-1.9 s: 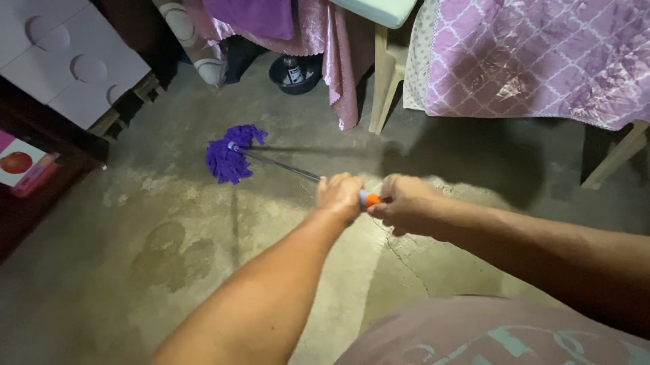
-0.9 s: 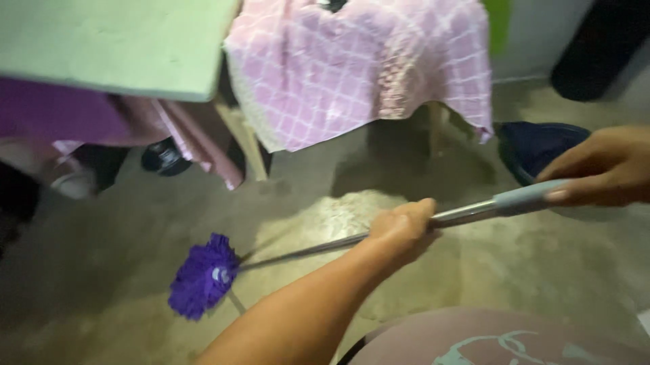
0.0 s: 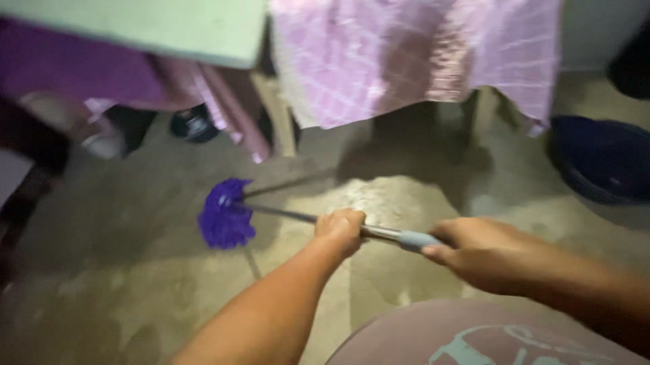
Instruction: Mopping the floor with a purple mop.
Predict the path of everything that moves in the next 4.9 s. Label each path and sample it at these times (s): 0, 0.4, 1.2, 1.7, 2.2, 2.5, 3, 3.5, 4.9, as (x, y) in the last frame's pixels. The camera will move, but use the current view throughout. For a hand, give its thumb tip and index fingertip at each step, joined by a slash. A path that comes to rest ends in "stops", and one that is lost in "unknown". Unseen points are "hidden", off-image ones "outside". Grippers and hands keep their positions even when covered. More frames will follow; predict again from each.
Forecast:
purple mop with metal handle: (300, 216) (218, 210) (219, 208) (371, 231) (400, 266) (361, 248) (263, 195) (224, 165) (361, 212)
left hand: (367, 240)/(361, 232) (303, 238)/(297, 212) (321, 228)/(310, 197) (539, 285)/(520, 253) outside/(577, 347) (500, 331)/(484, 302) (350, 240)/(347, 208) (289, 205)/(273, 164) (559, 226)/(528, 201)
right hand: (427, 253)/(433, 246) (294, 230)/(302, 237) (304, 216)/(312, 228) (552, 274)/(544, 274) outside (524, 325)/(520, 332) (341, 219)/(353, 231) (286, 177)/(291, 184) (576, 223)/(541, 204)

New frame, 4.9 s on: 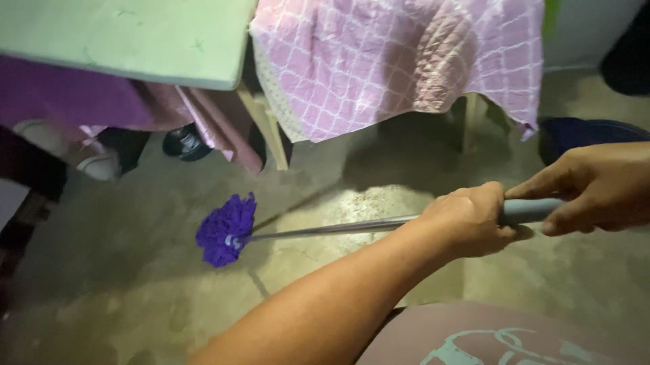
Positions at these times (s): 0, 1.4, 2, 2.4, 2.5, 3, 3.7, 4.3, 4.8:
purple mop with metal handle: (330, 229) (127, 215) (179, 213) (256, 216) (267, 221) (277, 203) (109, 256) (58, 279) (133, 270)
left hand: (527, 237)/(497, 209) (199, 225)/(178, 195) (280, 216)/(273, 198) (407, 214)/(400, 192) (434, 204)/(418, 191) (412, 164)/(405, 151) (210, 240)/(190, 218) (150, 269)/(139, 240) (262, 248)/(252, 235)
right hand: (545, 231)/(513, 210) (221, 205)/(228, 205) (292, 212)/(284, 207) (422, 201)/(389, 188) (452, 199)/(413, 181) (436, 157)/(422, 135) (194, 240)/(206, 227) (147, 264)/(153, 256) (253, 255)/(248, 242)

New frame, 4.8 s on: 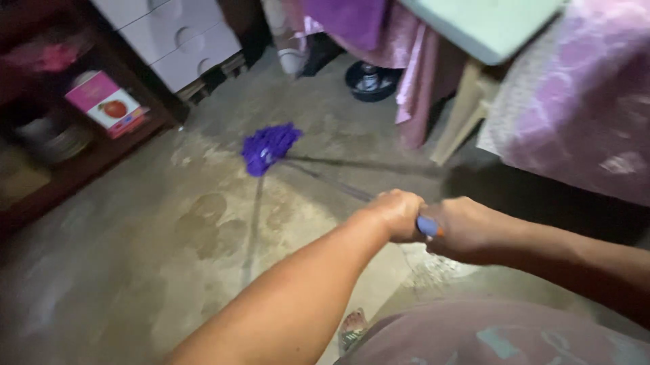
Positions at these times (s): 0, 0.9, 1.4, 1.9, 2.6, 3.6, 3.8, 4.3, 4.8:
purple mop with metal handle: (325, 179) (416, 227) (280, 189) (228, 174) (268, 187) (458, 262) (430, 245) (298, 199) (244, 183)
left hand: (429, 241)/(422, 221) (621, 301)/(601, 266) (368, 221)/(368, 198) (295, 218)/(280, 172) (350, 232)/(349, 191) outside outside (387, 232)/(384, 214) (299, 221)/(300, 210)
right hand: (428, 245)/(427, 230) (641, 299)/(602, 265) (368, 220)/(369, 210) (306, 186)/(306, 188) (353, 222)/(351, 218) unknown

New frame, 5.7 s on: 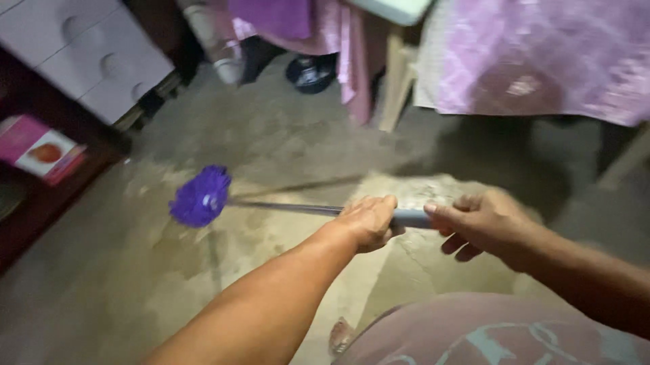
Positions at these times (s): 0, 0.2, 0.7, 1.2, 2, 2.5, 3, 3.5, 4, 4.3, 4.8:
purple mop with metal handle: (289, 207) (342, 222) (421, 261) (321, 226) (182, 219) (213, 220) (363, 226) (449, 262) (346, 220) (280, 193) (220, 182)
left hand: (402, 231)/(393, 216) (494, 247)/(473, 224) outside (473, 243)/(458, 226) (268, 224)/(261, 207) (307, 229)/(300, 209) (503, 251)/(494, 237) outside (446, 276)/(444, 264) (368, 248)/(365, 219) (293, 227)/(277, 192)
right hand: (428, 205)/(443, 228) (520, 208)/(548, 215) outside (474, 230)/(508, 233) (245, 221)/(267, 232) (308, 225)/(316, 227) (585, 260)/(575, 251) outside (497, 289)/(492, 287) (367, 231)/(374, 245) (277, 198)/(289, 219)

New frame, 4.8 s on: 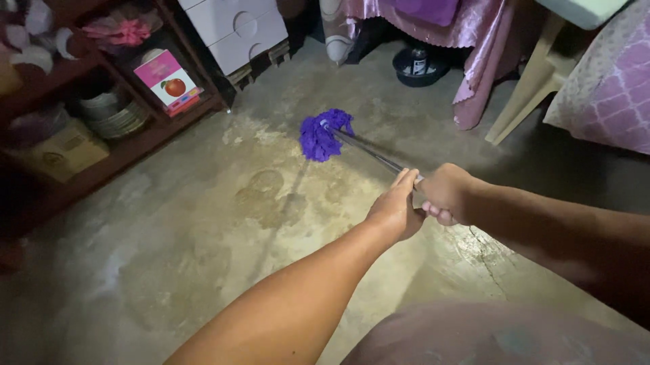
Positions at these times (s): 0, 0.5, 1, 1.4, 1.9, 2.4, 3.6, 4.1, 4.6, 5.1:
purple mop with metal handle: (361, 146) (408, 157) (545, 226) (637, 299) (548, 237) (451, 148) (550, 194) outside outside (553, 181)
left hand: (424, 211)/(414, 170) (496, 233)/(496, 185) outside outside outside (517, 227)/(521, 196) outside outside outside outside
right hand: (415, 177)/(424, 201) (504, 208)/(500, 219) outside outside outside (536, 211)/(526, 215) outside outside outside outside

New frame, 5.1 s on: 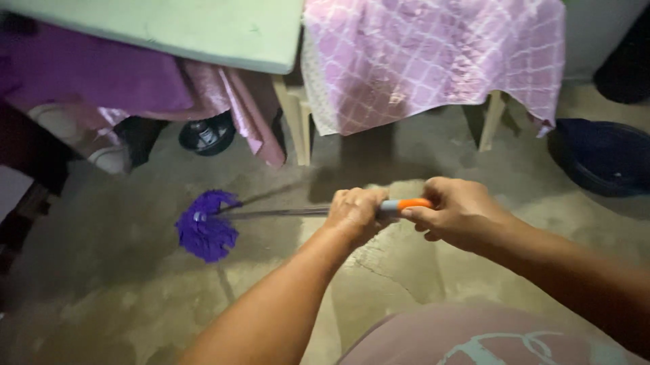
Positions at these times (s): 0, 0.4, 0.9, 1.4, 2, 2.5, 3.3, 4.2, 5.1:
purple mop with metal handle: (284, 213) (216, 218) (212, 226) (321, 234) (347, 272) (342, 230) (199, 213) (281, 203) (316, 208)
left hand: (395, 218)/(387, 210) (296, 236)/(291, 224) (307, 254)/(298, 242) (503, 264)/(474, 245) outside (502, 245)/(501, 223) (292, 217)/(284, 207) (390, 198)/(366, 199) (428, 162)/(406, 176)
right hand: (402, 208)/(421, 211) (305, 259)/(311, 233) (317, 257)/(323, 253) (494, 221)/(520, 244) outside (485, 210)/(505, 229) (290, 210)/(297, 214) (408, 203)/(402, 185) (446, 162)/(447, 155)

